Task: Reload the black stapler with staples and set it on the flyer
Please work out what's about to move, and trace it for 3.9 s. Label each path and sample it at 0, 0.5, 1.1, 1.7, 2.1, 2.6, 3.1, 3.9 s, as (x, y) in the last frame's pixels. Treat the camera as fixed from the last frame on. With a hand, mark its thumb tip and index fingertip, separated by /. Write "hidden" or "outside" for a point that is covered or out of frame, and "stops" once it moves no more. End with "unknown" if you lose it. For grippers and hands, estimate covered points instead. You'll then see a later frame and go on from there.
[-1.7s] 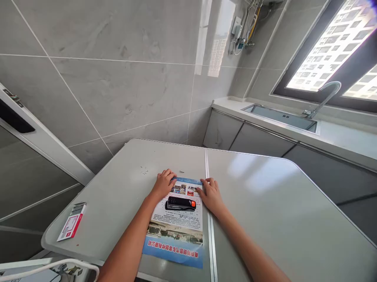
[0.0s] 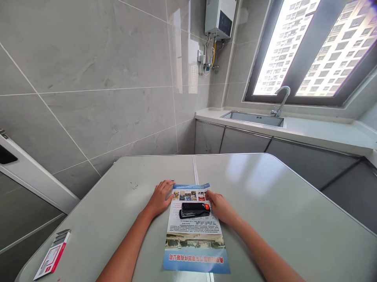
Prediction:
black stapler with orange button: (195, 210) (196, 209) (199, 204) (199, 203) (199, 203) (197, 204) (196, 200) (196, 200)
left hand: (172, 195)/(177, 185) (181, 207)/(185, 202) (181, 209)/(187, 203) (187, 212)/(184, 207) (188, 213)/(184, 209) (187, 217)/(186, 204) (174, 185)/(184, 189) (178, 192)/(184, 192)
right hand: (209, 200)/(206, 202) (198, 212)/(197, 204) (202, 206)/(198, 200) (214, 197)/(221, 207) (215, 198)/(224, 204) (199, 210)/(195, 201) (204, 203)/(193, 204) (200, 206)/(190, 206)

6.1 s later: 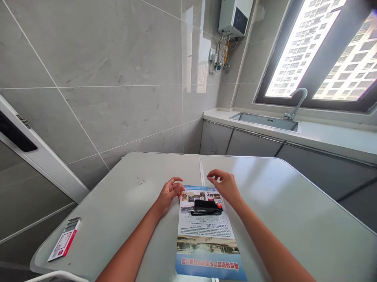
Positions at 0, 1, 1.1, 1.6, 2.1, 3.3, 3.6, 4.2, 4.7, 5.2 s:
black stapler with orange button: (207, 208) (207, 208) (207, 208) (207, 208) (207, 208) (210, 202) (210, 203) (212, 201) (215, 200) (208, 210)
left hand: (182, 186)/(184, 182) (173, 186)/(180, 184) (173, 186)/(180, 184) (174, 186)/(180, 185) (179, 185)/(183, 186) (193, 203)/(196, 202) (194, 205)/(197, 204) (192, 203)/(194, 203) (190, 201)/(195, 202) (196, 210)/(196, 200)

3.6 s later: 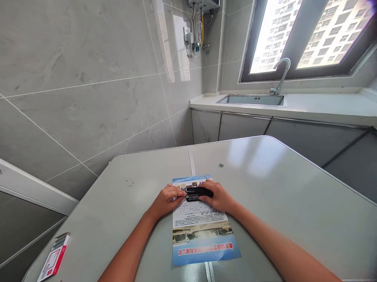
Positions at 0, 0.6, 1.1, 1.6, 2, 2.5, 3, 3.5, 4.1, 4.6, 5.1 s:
black stapler with orange button: (199, 193) (201, 192) (203, 190) (197, 201) (208, 180) (228, 173) (222, 179) (222, 179) (222, 185) (220, 183) (218, 182)
blue and white printed flyer: (200, 216) (200, 216) (200, 216) (200, 216) (200, 216) (200, 216) (200, 216) (198, 221) (195, 218) (193, 223) (196, 224)
left hand: (183, 199)/(187, 197) (181, 198)/(183, 197) (178, 195)/(184, 196) (186, 203)/(184, 194) (180, 189)/(180, 187) (179, 191)/(180, 182) (179, 192)/(180, 184) (180, 194)/(181, 185) (180, 195)/(182, 185) (183, 202)/(192, 190) (195, 213)/(197, 193)
right hand: (200, 197)/(197, 189) (201, 195)/(199, 186) (204, 194)/(201, 186) (196, 205)/(195, 198) (208, 183)/(207, 177) (228, 175)/(226, 170) (223, 182)/(218, 177) (222, 182)/(215, 176) (222, 187)/(214, 181) (223, 184)/(216, 178) (221, 184)/(212, 178)

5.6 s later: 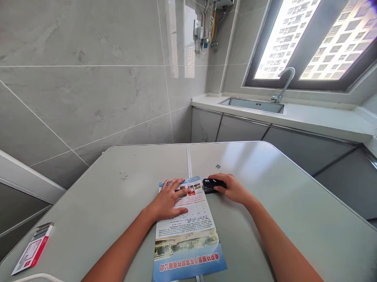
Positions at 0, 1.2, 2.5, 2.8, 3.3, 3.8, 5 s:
black stapler with orange button: (215, 186) (206, 186) (202, 187) (201, 188) (201, 188) (200, 188) (205, 177)
blue and white printed flyer: (185, 224) (181, 228) (188, 233) (189, 234) (189, 234) (188, 233) (185, 227)
left hand: (187, 211)/(192, 191) (192, 218)/(199, 196) (193, 217)/(200, 196) (194, 217)/(200, 196) (194, 217)/(200, 197) (193, 216)/(200, 197) (189, 216)/(191, 191)
right hand: (216, 187)/(208, 181) (207, 188)/(199, 182) (203, 188)/(192, 181) (203, 188)/(192, 182) (202, 188)/(191, 182) (203, 193)/(189, 184) (208, 180)/(207, 176)

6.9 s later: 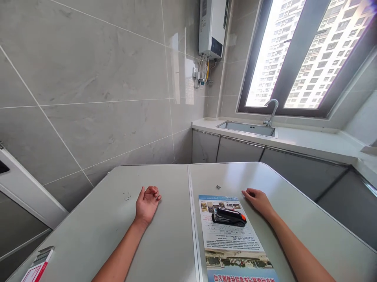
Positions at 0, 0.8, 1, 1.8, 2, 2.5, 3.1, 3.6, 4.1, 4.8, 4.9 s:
black stapler with orange button: (229, 217) (229, 217) (229, 217) (229, 217) (229, 217) (229, 217) (229, 217) (229, 217) (222, 221) (197, 226) (195, 226)
blue and white printed flyer: (230, 237) (230, 237) (230, 237) (230, 237) (230, 237) (230, 237) (230, 237) (230, 237) (230, 242) (204, 248) (203, 249)
left hand: (145, 187)/(151, 192) (156, 189)/(159, 196) (155, 189)/(159, 196) (156, 190)/(159, 196) (156, 190)/(159, 196) (156, 190)/(159, 196) (157, 190)/(160, 196) (157, 190)/(160, 197) (159, 192)/(164, 199) (176, 206)/(176, 203) (178, 210)/(179, 209)
right hand: (242, 191)/(250, 200) (240, 192)/(247, 199) (239, 192)/(247, 199) (239, 192)/(247, 199) (239, 192)/(247, 199) (239, 193)/(250, 200) (239, 194)/(251, 200) (237, 195)/(247, 202) (226, 230)/(215, 214) (199, 236)/(192, 221) (198, 236)/(190, 219)

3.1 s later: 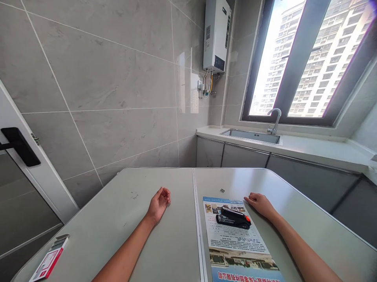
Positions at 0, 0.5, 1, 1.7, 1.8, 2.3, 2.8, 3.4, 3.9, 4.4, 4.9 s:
black stapler with orange button: (234, 218) (234, 218) (227, 222) (201, 226) (199, 225) (184, 225) (160, 222) (163, 222) stops
blue and white printed flyer: (236, 237) (236, 237) (235, 243) (208, 247) (208, 248) (192, 248) (163, 246) stops
short block of staples: (222, 190) (222, 190) (222, 190) (222, 190) (222, 190) (222, 190) (222, 190) (220, 191) (176, 187) (166, 190) (166, 190)
left hand: (164, 187)/(166, 193) (164, 188)/(167, 194) (166, 189)/(170, 196) (181, 204)/(181, 202) (183, 208)/(184, 208) (176, 204)/(178, 205) (159, 203)/(160, 202) (159, 200)/(162, 200) (159, 200)/(162, 198) (159, 200)/(161, 201) (159, 200)/(160, 201)
right hand: (243, 197)/(256, 204) (241, 196)/(251, 205) (230, 230)/(220, 214) (204, 234)/(197, 219) (202, 234)/(195, 218) (190, 234)/(187, 223) (160, 233)/(159, 222) (221, 190)/(219, 190) (178, 188)/(175, 184) (181, 187)/(177, 186) (244, 196)/(243, 198)

